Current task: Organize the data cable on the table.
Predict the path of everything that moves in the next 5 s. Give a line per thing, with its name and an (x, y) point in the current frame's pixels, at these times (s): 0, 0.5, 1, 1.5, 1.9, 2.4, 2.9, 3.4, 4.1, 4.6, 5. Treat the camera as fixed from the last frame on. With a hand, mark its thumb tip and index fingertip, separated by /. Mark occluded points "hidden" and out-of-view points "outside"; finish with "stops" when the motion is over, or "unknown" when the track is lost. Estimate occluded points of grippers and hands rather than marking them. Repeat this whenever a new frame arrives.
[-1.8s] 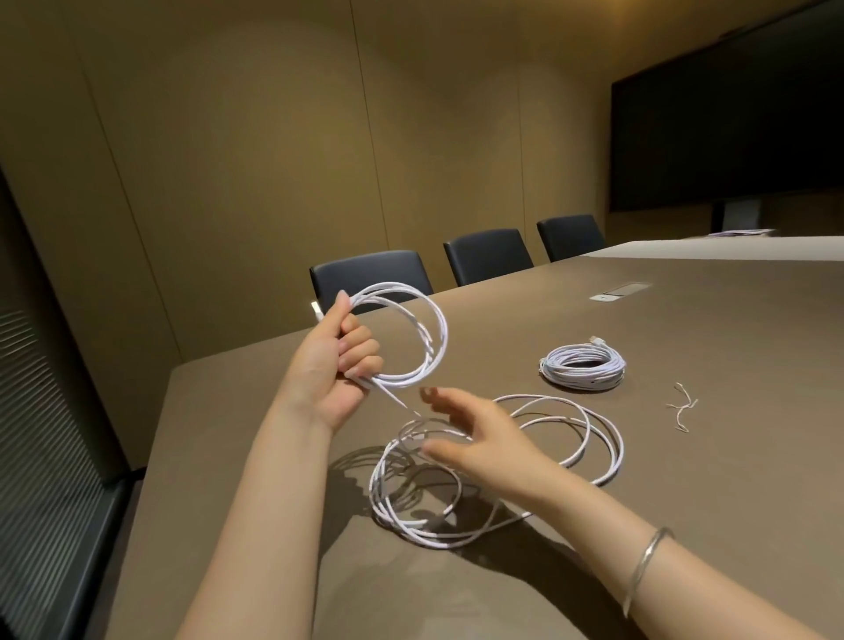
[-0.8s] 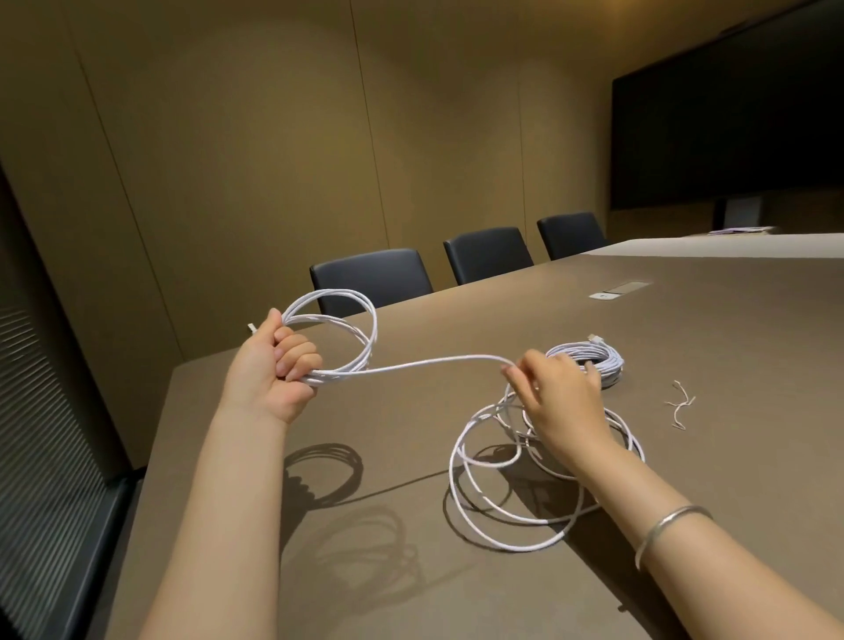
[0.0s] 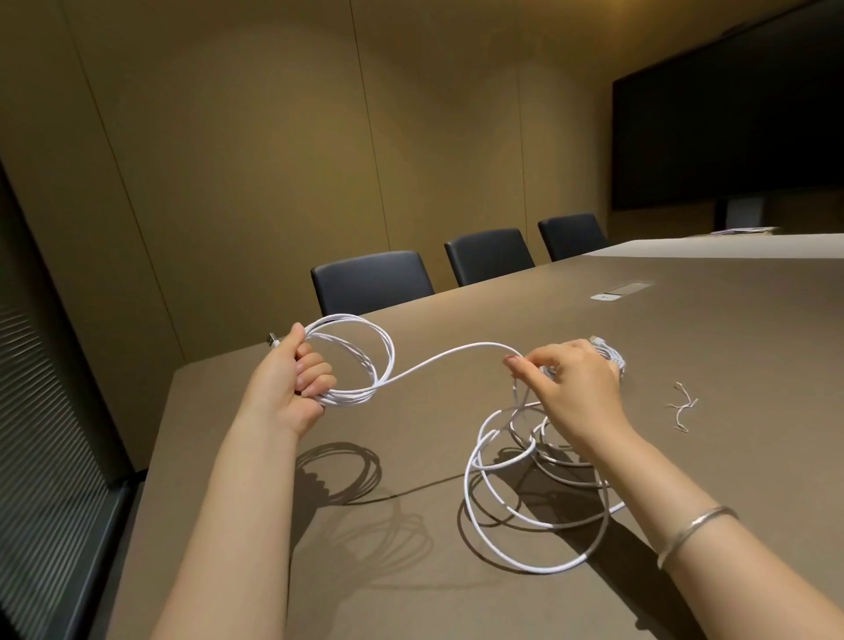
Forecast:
long white USB cable: (415, 383) (474, 429) (499, 422) (484, 438) (503, 428) (446, 424) (444, 398) (438, 414) (428, 419) (421, 430) (421, 433)
left hand: (303, 325)/(300, 356) (414, 306)/(436, 345) (467, 320)/(487, 361) (435, 316)/(456, 348) (471, 314)/(503, 360) (368, 301)/(381, 337) (318, 304)/(330, 337) (310, 308)/(325, 339) (356, 318)/(357, 353) (331, 325)/(330, 358) (319, 325)/(324, 357)
right hand: (507, 352)/(512, 375) (452, 365)/(444, 414) (465, 358)/(454, 381) (463, 380)/(442, 361) (459, 364)/(459, 400) (489, 430)/(486, 444) (578, 401)/(571, 404) (580, 408)/(570, 408) (443, 439)/(416, 445) (479, 411)/(466, 392) (494, 408)/(494, 404)

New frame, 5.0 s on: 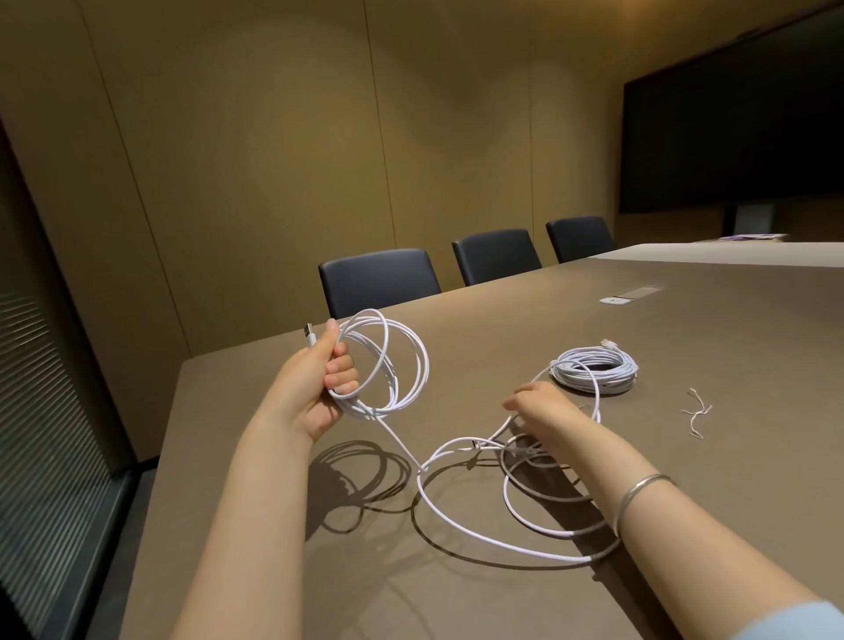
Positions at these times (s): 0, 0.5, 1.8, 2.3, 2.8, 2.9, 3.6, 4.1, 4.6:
long white USB cable: (435, 433) (433, 434) (436, 404) (437, 431) (432, 438) (430, 433) (423, 424) (438, 428) (473, 406)
left hand: (337, 322)/(342, 354) (336, 322)/(343, 354) (320, 322)/(328, 351) (338, 321)/(347, 352) (339, 325)/(347, 354) (333, 327)/(342, 355) (256, 353)/(273, 369) (321, 327)/(333, 354) (407, 303)/(413, 344)
right hand: (507, 409)/(506, 405) (470, 431)/(479, 450) (502, 389)/(502, 409) (474, 422)/(449, 412) (448, 452)/(437, 450) (462, 431)/(450, 431) (594, 360)/(590, 351) (523, 337)/(521, 330) (449, 338)/(448, 347)

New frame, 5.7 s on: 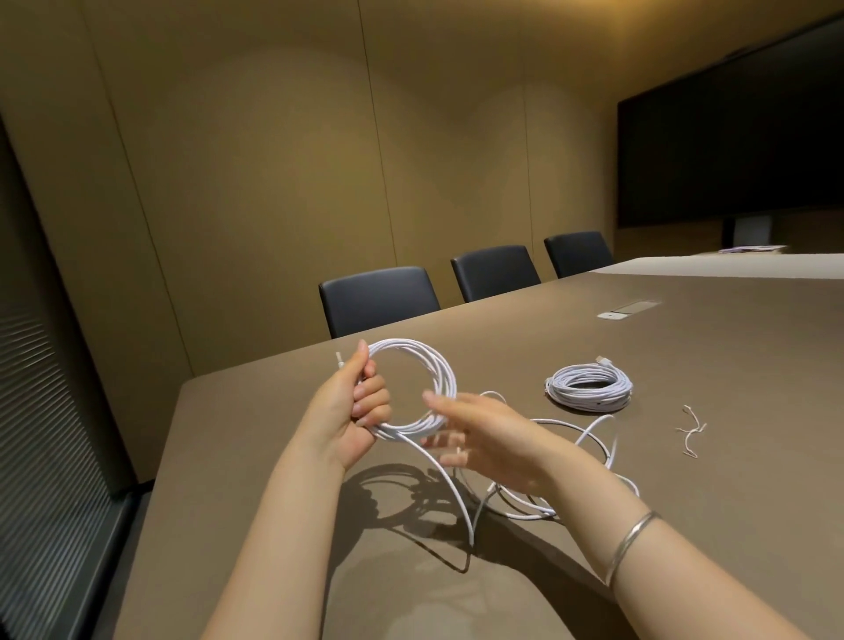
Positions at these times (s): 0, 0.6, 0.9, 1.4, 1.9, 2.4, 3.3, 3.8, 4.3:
long white USB cable: (442, 425) (415, 415) (413, 405) (451, 442) (443, 440) (424, 409) (410, 403) (403, 392) (402, 397)
left hand: (366, 341)/(372, 373) (275, 347)/(282, 376) (278, 351)/(289, 380) (417, 328)/(433, 376) (390, 323)/(402, 382) (297, 315)/(309, 361) (275, 315)/(295, 359) (234, 323)/(258, 360) (262, 328)/(277, 374)
right hand: (413, 402)/(413, 413) (501, 432)/(526, 445) (501, 386)/(491, 384) (445, 412)/(418, 356) (433, 428)/(432, 404) (475, 400)/(468, 410) (428, 441)/(418, 415) (504, 400)/(535, 411) (486, 358)/(489, 394)

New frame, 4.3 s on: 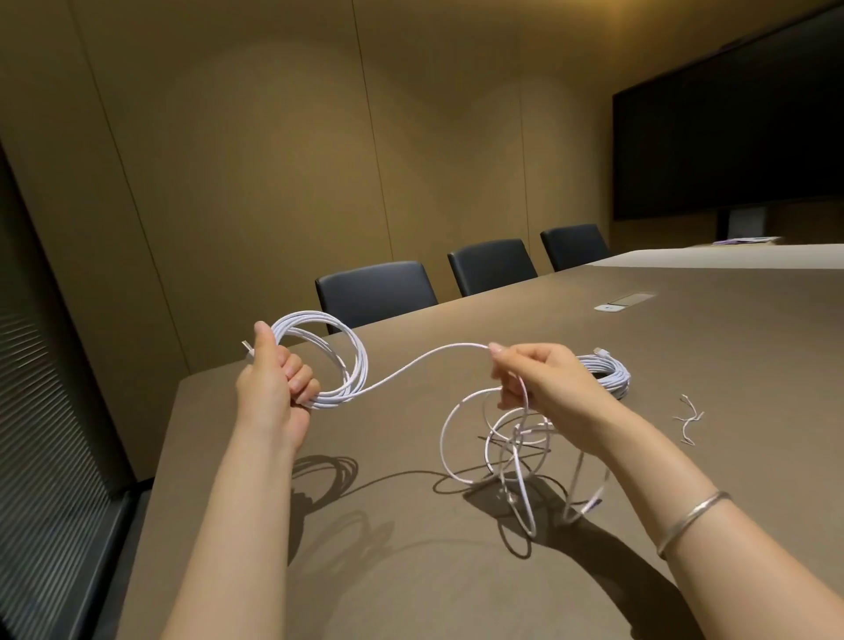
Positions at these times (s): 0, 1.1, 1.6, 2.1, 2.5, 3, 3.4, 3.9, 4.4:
long white USB cable: (402, 389) (449, 431) (422, 384) (406, 382) (389, 377) (401, 393) (445, 404) (441, 409) (411, 391)
left hand: (261, 322)/(277, 367) (428, 313)/(430, 380) (362, 278)/(376, 337) (282, 283)/(303, 336) (234, 291)/(265, 337) (277, 301)/(294, 350) (429, 307)/(436, 360) (436, 319)/(440, 367) (323, 309)/(334, 353)
right hand: (486, 349)/(490, 384) (434, 369)/(443, 373) (394, 420)/(394, 414) (471, 396)/(504, 363) (511, 403)/(542, 381) (482, 409)/(483, 410) (470, 360)/(453, 354) (435, 383)/(424, 344) (503, 395)/(506, 401)

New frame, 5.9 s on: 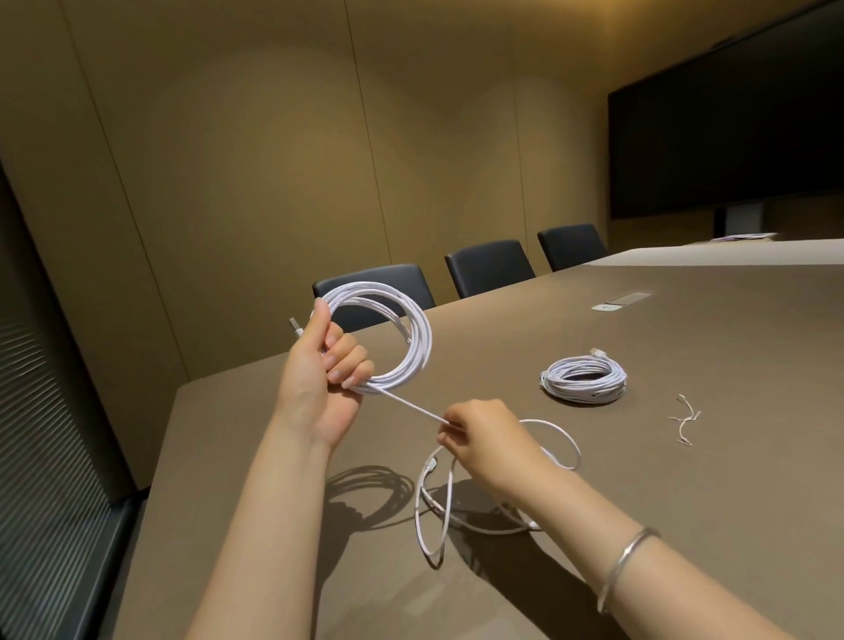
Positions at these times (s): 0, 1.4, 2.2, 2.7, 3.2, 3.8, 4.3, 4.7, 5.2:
long white USB cable: (409, 389) (451, 418) (425, 395) (355, 373) (345, 378) (381, 369) (324, 367) (386, 371) (468, 417)
left hand: (320, 300)/(327, 348) (432, 319)/(450, 356) (376, 308)/(385, 353) (233, 318)/(252, 353) (202, 332)/(226, 363) (288, 299)/(297, 342) (202, 338)/(219, 362) (317, 307)/(318, 346) (480, 333)/(483, 368)
right hand: (440, 427)/(442, 435) (454, 348)/(429, 322) (419, 399)/(437, 414) (575, 359)/(577, 395) (593, 385)/(590, 384) (429, 408)/(432, 415) (502, 395)/(530, 414) (497, 338)/(477, 330) (462, 347)/(453, 350)

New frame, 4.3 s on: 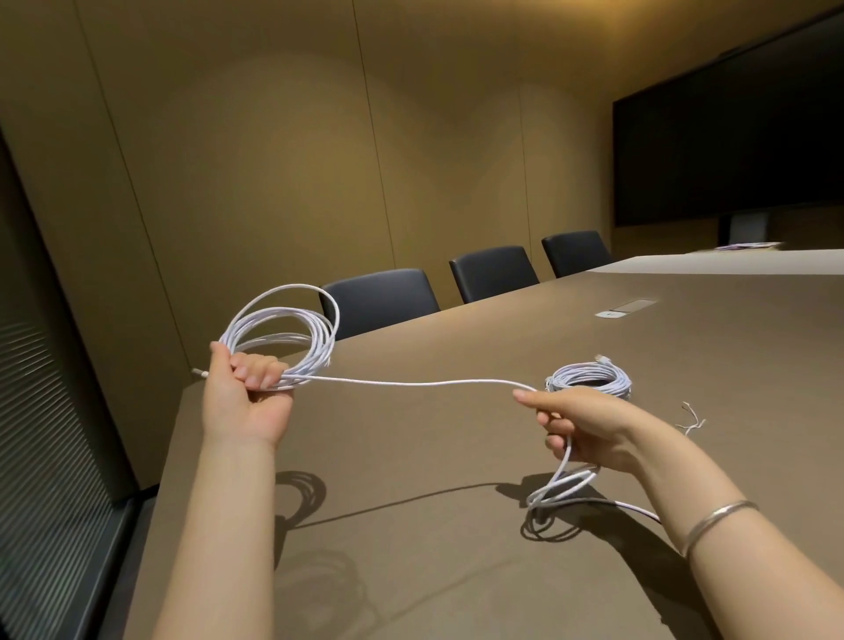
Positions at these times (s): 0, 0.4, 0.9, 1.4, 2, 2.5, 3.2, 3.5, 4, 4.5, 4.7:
long white USB cable: (336, 369) (398, 374) (478, 421) (405, 370) (364, 362) (371, 364) (453, 403) (470, 413) (458, 409) (459, 407) (478, 425)
left hand: (218, 339)/(235, 363) (330, 311)/(331, 349) (491, 339)/(493, 373) (334, 300)/(350, 340) (258, 320)/(279, 354) (270, 316)/(285, 358) (410, 335)/(414, 373) (446, 346)/(457, 363) (426, 337)/(443, 355) (433, 335)/(452, 354) (471, 351)/(471, 390)
right hand: (510, 399)/(538, 419) (507, 344)/(486, 336) (473, 352)/(464, 355) (417, 440)/(418, 418) (541, 391)/(535, 397) (557, 374)/(542, 369) (516, 364)/(504, 352) (519, 383)/(501, 379) (499, 356)/(499, 356) (484, 365)/(469, 373) (485, 367)/(498, 368)

